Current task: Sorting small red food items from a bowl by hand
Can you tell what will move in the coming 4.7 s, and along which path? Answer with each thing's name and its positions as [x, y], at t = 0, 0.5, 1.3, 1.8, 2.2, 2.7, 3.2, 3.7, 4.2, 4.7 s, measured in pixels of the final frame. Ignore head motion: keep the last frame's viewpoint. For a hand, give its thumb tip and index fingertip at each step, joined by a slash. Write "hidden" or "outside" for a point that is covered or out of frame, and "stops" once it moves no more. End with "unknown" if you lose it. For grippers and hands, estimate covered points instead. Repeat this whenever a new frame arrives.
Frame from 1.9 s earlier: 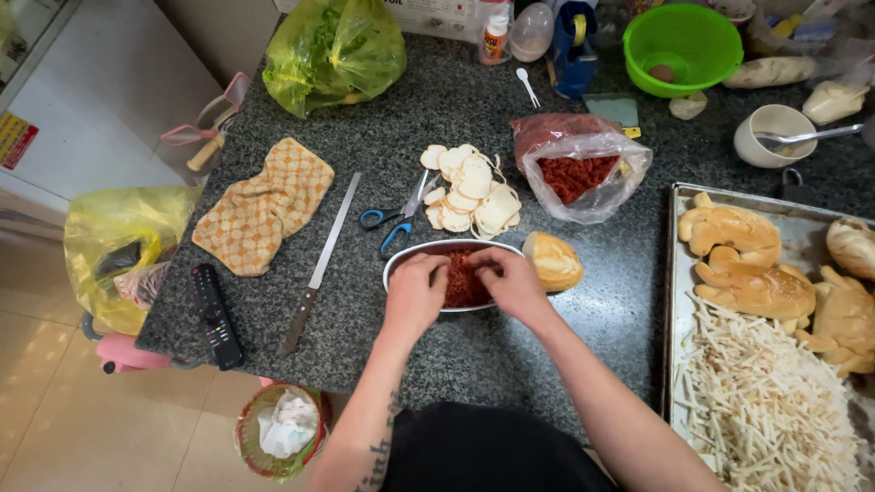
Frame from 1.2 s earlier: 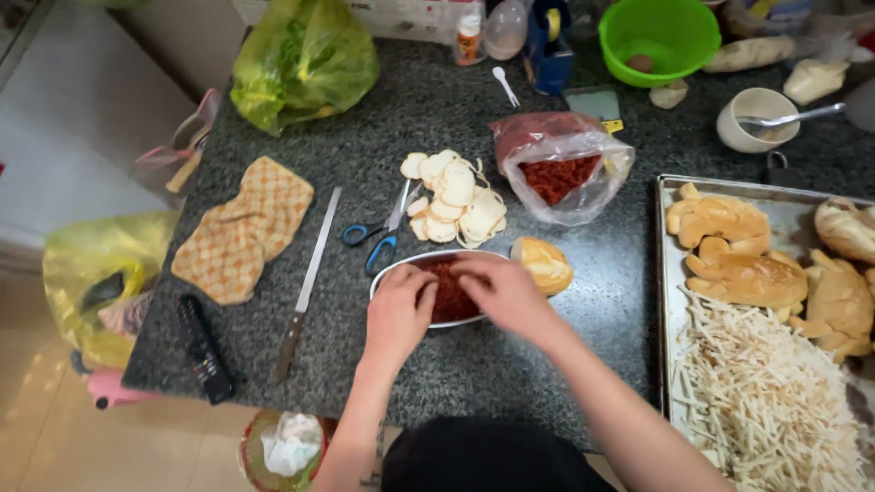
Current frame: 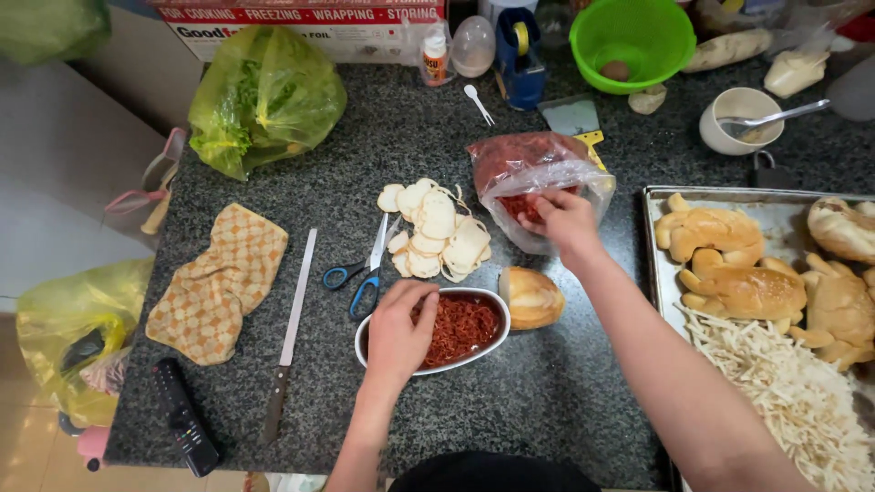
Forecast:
handful of red shredded jerky: [535, 208] [508, 258] [458, 300] [456, 302] [453, 294] [458, 294] [455, 297] [463, 306] [457, 293] [455, 296]
left hand: [434, 295]/[439, 289] [449, 294]/[454, 285] [456, 307]/[458, 299] [440, 297]/[443, 296] [448, 295]/[448, 291] [450, 292]/[454, 288] [447, 300]/[448, 297] [460, 304]/[460, 294] [454, 302]/[450, 296] [447, 298]/[451, 298]
right hand: [536, 201]/[532, 196] [522, 233]/[498, 237] [461, 300]/[450, 292] [464, 298]/[455, 297] [454, 295]/[453, 296] [463, 291]/[457, 293] [463, 296]/[456, 298] [463, 299]/[452, 286] [472, 290]/[459, 281] [464, 299]/[456, 281]

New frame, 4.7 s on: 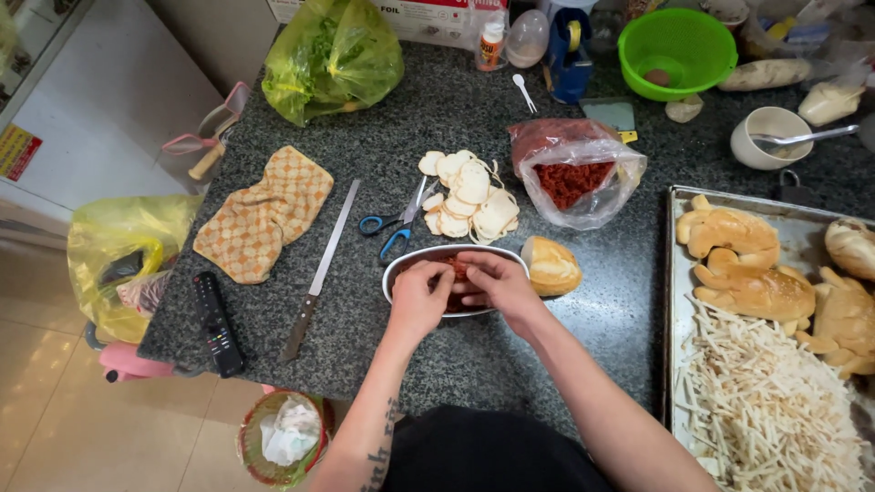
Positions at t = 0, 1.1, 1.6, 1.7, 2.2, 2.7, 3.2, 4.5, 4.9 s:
left hand: [451, 271]/[455, 271] [445, 268]/[448, 265] [450, 267]/[454, 262] [451, 269]/[451, 264] [446, 267]/[452, 262] [447, 271]/[447, 271] [431, 277]/[432, 274] [445, 263]/[449, 262] [443, 261]/[448, 262]
right hand: [468, 272]/[460, 255] [467, 275]/[461, 261] [456, 269]/[455, 273] [458, 267]/[457, 272] [460, 266]/[456, 274] [462, 274]/[458, 276] [475, 274]/[468, 261] stops

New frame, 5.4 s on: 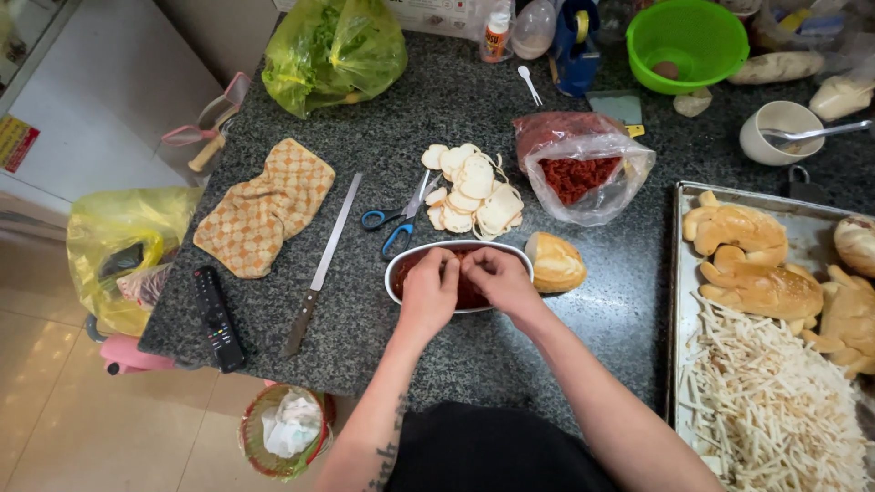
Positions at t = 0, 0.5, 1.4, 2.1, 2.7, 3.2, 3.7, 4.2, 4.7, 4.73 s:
left hand: [455, 260]/[456, 264] [444, 265]/[450, 267] [447, 260]/[451, 265] [439, 262]/[441, 268] [475, 281]/[471, 263] [462, 270]/[459, 269] [453, 259]/[458, 256] [458, 272]/[460, 259] [457, 261]/[460, 259] [457, 261]/[460, 259]
right hand: [464, 263]/[462, 262] [474, 261]/[469, 259] [468, 258]/[466, 269] [471, 266]/[474, 263] [483, 267]/[469, 247] [464, 266]/[464, 257] [470, 259]/[466, 264] stops

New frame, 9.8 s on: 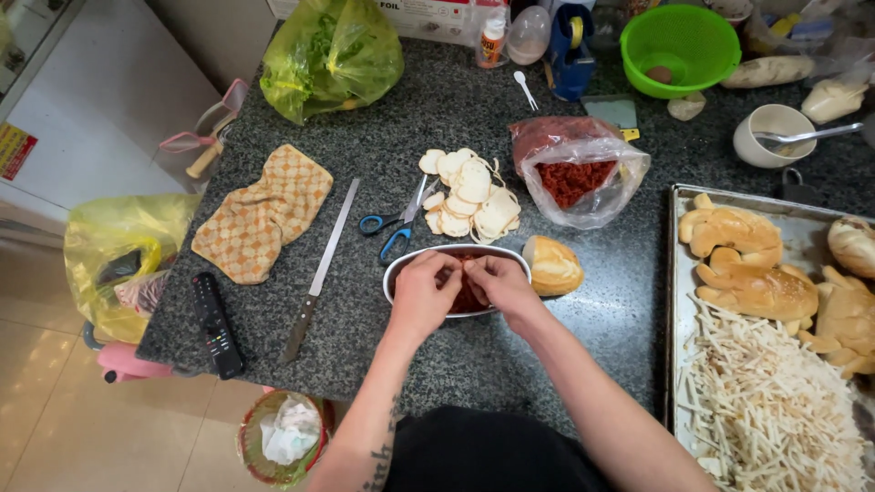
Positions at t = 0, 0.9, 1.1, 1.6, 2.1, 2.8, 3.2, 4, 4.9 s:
right hand: [466, 264]/[469, 276] [463, 263]/[461, 269] [464, 265]/[461, 270] [461, 264]/[459, 267] [471, 262]/[466, 266] [467, 263]/[466, 266] [466, 267]/[467, 266] [474, 265]/[468, 267] [486, 272]/[469, 246]

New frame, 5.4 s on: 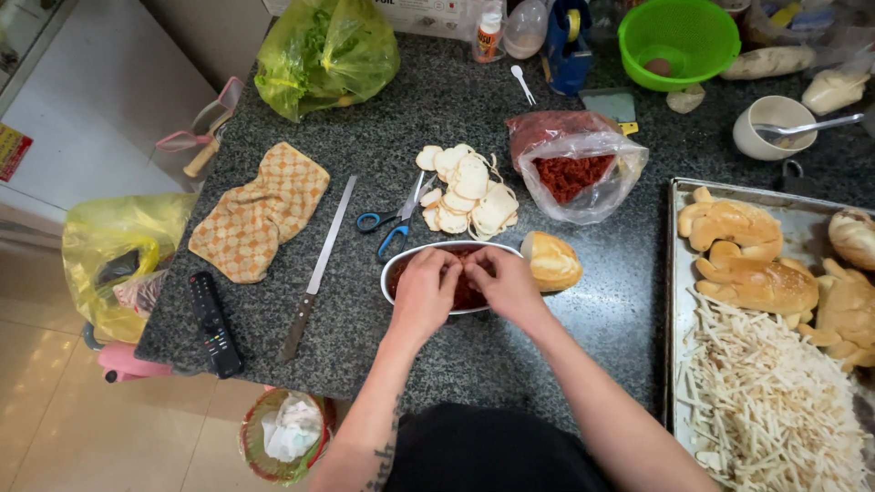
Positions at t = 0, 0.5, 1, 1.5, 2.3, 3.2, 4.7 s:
left hand: [459, 267]/[458, 266] [457, 257]/[457, 262] [458, 267]/[457, 263] [452, 270]/[454, 268] [455, 268]/[459, 264] [441, 263]/[448, 260] [464, 268]/[464, 270]

